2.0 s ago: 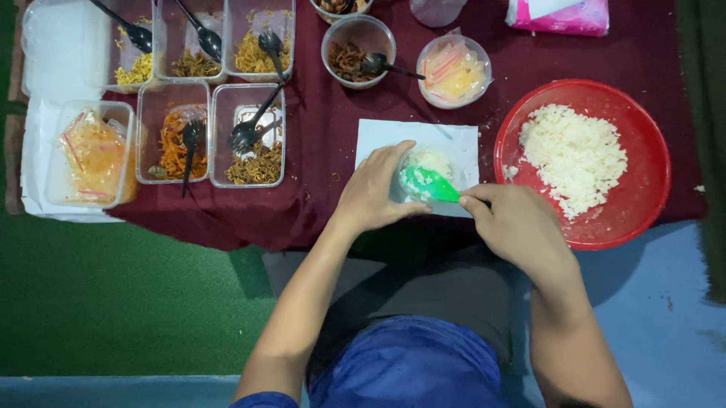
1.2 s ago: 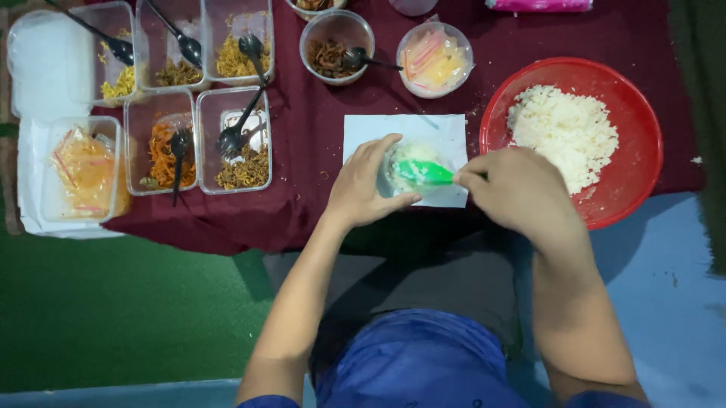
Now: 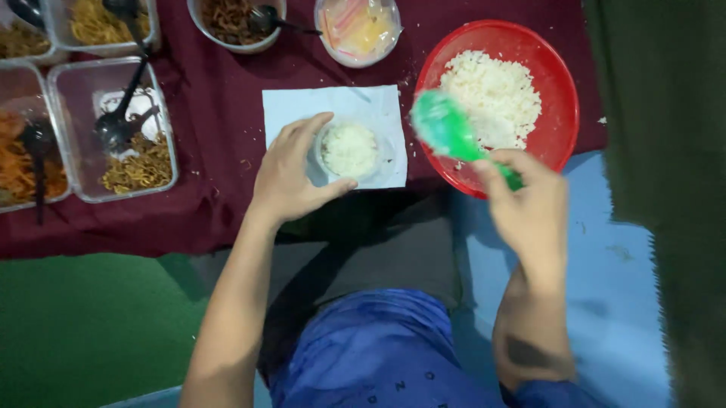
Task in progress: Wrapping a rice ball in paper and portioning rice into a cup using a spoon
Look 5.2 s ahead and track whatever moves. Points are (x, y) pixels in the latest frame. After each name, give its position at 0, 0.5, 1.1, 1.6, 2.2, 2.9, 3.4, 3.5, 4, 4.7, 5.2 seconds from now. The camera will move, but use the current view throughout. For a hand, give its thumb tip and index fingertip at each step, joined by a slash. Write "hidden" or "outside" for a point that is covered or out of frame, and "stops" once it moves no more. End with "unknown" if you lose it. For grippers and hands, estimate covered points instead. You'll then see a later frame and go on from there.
green plastic rice spoon: (458, 138) (504, 103) (484, 105) (468, 118) (377, 146) (390, 139) (381, 151) (386, 138) (362, 152) (373, 144) (370, 155)
right hand: (483, 161)/(484, 159) (514, 140)/(519, 116) (496, 143)/(496, 124) (485, 137)/(485, 124) (405, 170)/(398, 150) (420, 164)/(418, 148) (407, 166)/(403, 159) (411, 155)/(407, 146) (392, 164)/(385, 159) (403, 154)/(401, 149) (400, 164)/(396, 161)

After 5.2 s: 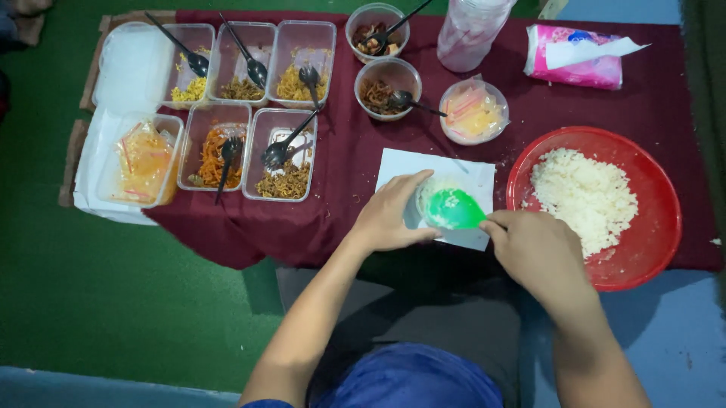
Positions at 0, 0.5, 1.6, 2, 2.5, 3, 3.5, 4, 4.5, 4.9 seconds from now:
green plastic rice spoon: (463, 213) (463, 213) (452, 222) (468, 220) (469, 219) (466, 221) (470, 220) (448, 207) (451, 199) (453, 206)
right hand: (489, 226)/(484, 224) (489, 226)/(482, 228) (478, 234)/(472, 232) (491, 236)/(492, 230) (493, 236)/(495, 228) (492, 236)/(492, 231) (493, 239)/(495, 240) (470, 223)/(469, 225) (478, 214)/(479, 230) (479, 224)/(477, 236)

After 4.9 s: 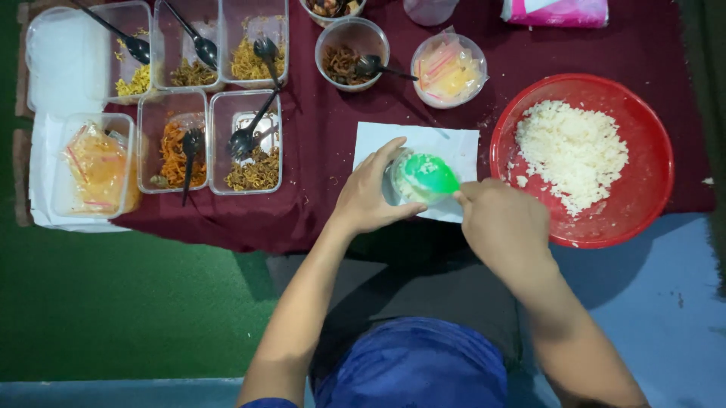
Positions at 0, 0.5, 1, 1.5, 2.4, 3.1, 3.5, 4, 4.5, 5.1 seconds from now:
right hand: (466, 194)/(466, 206) (467, 202)/(461, 207) (466, 198)/(464, 201) (463, 204)/(463, 200) (466, 196)/(458, 197) (468, 198)/(455, 201) (474, 198)/(468, 189) (466, 206)/(467, 190) (479, 206)/(468, 203) (465, 188)/(465, 193)

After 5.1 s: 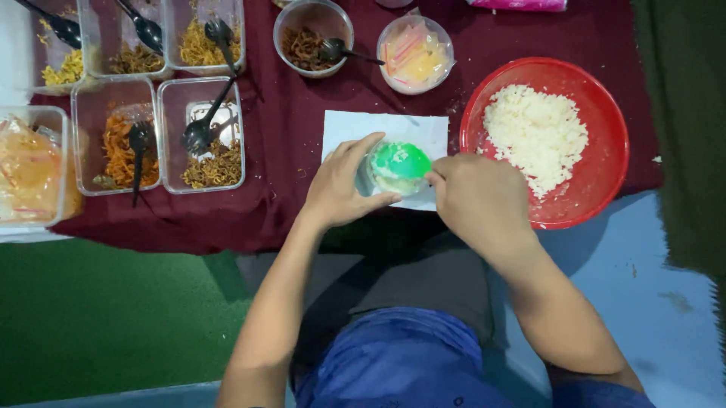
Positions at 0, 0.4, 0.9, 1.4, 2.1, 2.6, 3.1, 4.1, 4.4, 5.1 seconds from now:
green plastic rice spoon: (410, 162) (408, 167) (408, 176) (413, 172) (414, 175) (414, 175) (415, 179) stops
right hand: (435, 175)/(435, 181) (437, 180)/(435, 180) (434, 191)/(429, 186) (439, 187)/(438, 182) (439, 189)/(437, 184) (439, 192)/(437, 185) (438, 196)/(436, 192) (442, 196)/(436, 189) (438, 197)/(432, 191) (436, 200)/(432, 196)

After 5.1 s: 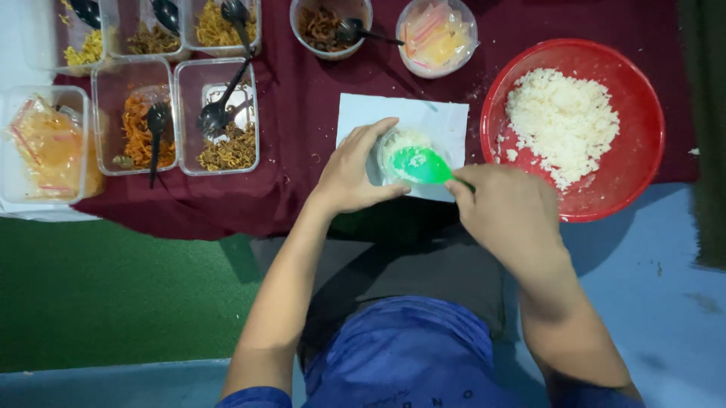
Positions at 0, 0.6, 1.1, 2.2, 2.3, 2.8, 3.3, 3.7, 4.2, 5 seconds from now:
green plastic rice spoon: (430, 169) (421, 152) (424, 151) (431, 166) (431, 171) (429, 164) (415, 167) (416, 172) (426, 176) (439, 176)
right hand: (455, 187)/(451, 183) (451, 161)/(451, 166) (455, 158)/(453, 160) (458, 187)/(453, 183) (460, 190)/(452, 188) (455, 188)/(452, 178) (440, 187)/(433, 181) (444, 192)/(437, 185) (454, 197)/(450, 189) (467, 189)/(466, 183)

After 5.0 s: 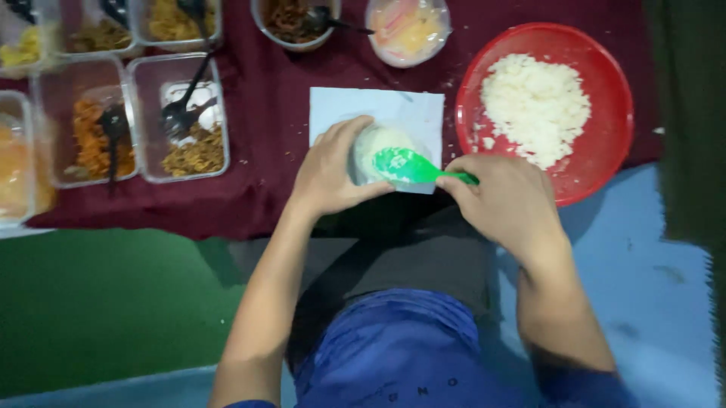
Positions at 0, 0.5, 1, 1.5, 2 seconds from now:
green plastic rice spoon: (417, 169) (552, 92) (523, 90) (517, 94) (513, 107)
right hand: (447, 181)/(445, 174) (587, 129)/(578, 114) (526, 139)/(532, 116) (519, 142)/(522, 124) (523, 139)/(523, 127)

